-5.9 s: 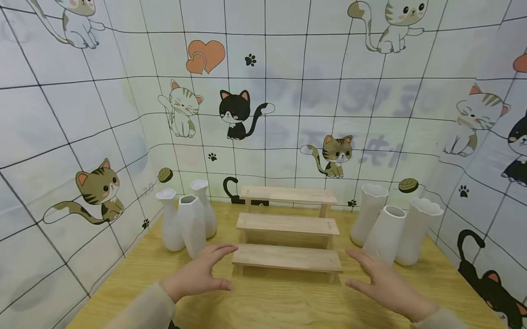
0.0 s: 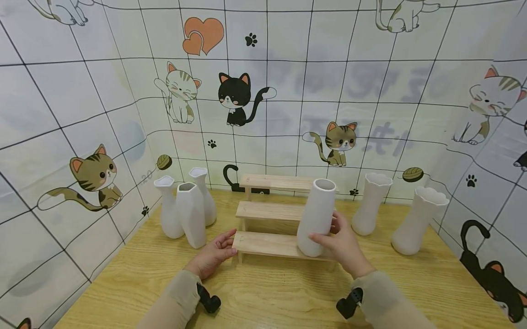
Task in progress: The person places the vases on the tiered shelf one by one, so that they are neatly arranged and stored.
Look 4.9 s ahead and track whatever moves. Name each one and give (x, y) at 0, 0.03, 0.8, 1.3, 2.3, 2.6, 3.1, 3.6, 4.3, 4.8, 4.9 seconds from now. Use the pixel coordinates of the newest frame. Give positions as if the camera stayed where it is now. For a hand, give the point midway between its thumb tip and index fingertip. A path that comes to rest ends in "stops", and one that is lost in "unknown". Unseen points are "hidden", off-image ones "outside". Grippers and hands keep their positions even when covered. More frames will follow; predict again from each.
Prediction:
white tapered round-mouth vase: (316, 218) (315, 218) (307, 218) (304, 218) stops
left hand: (240, 240) (240, 240) (240, 240) (239, 240) (240, 240) (240, 240) (240, 241) (238, 240) (201, 231) (191, 221) (193, 220)
right hand: (321, 221) (320, 221) (311, 221) (308, 221) (314, 230) (331, 237) (339, 245) stops

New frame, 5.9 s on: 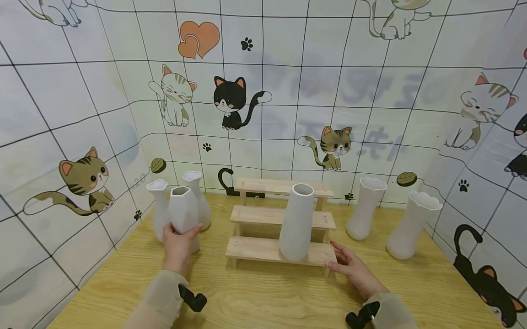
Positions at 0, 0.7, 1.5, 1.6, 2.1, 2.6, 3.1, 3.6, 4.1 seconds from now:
white faceted vase: (184, 219) (182, 220) (191, 217) (192, 216) (205, 214) (224, 213) (237, 212) (245, 212) (253, 213)
left hand: (192, 221) (190, 224) (198, 222) (200, 222) (214, 219) (230, 219) (244, 218) (251, 218) (260, 218)

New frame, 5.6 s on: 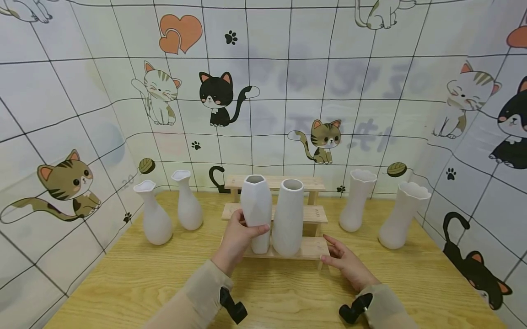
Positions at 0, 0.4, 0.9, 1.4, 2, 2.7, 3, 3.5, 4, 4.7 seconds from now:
left hand: (264, 218) (266, 220) (265, 221) (251, 226) (191, 216) (148, 219) (151, 219) (157, 220) stops

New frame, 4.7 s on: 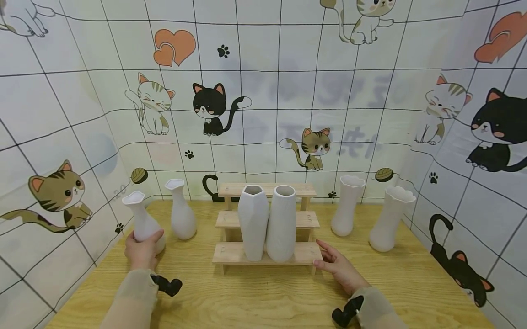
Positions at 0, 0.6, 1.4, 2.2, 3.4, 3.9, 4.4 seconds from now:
white narrow-neck flared vase: (145, 224) (151, 226) (164, 223) (181, 217) (205, 196) (218, 192) (226, 191)
left hand: (151, 230) (156, 232) (171, 232) (187, 224) (213, 205) (225, 201) (233, 200)

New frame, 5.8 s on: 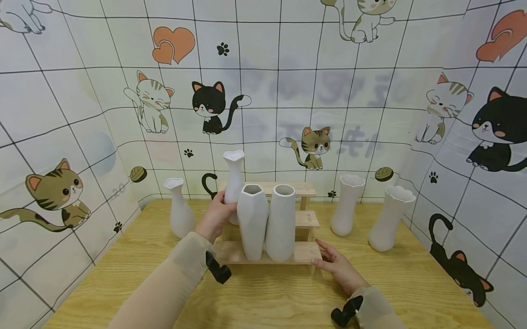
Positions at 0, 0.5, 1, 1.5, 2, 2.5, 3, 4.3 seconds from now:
left hand: (242, 198) (241, 198) (241, 198) (239, 200) (220, 211) (213, 232) (221, 246) (221, 250)

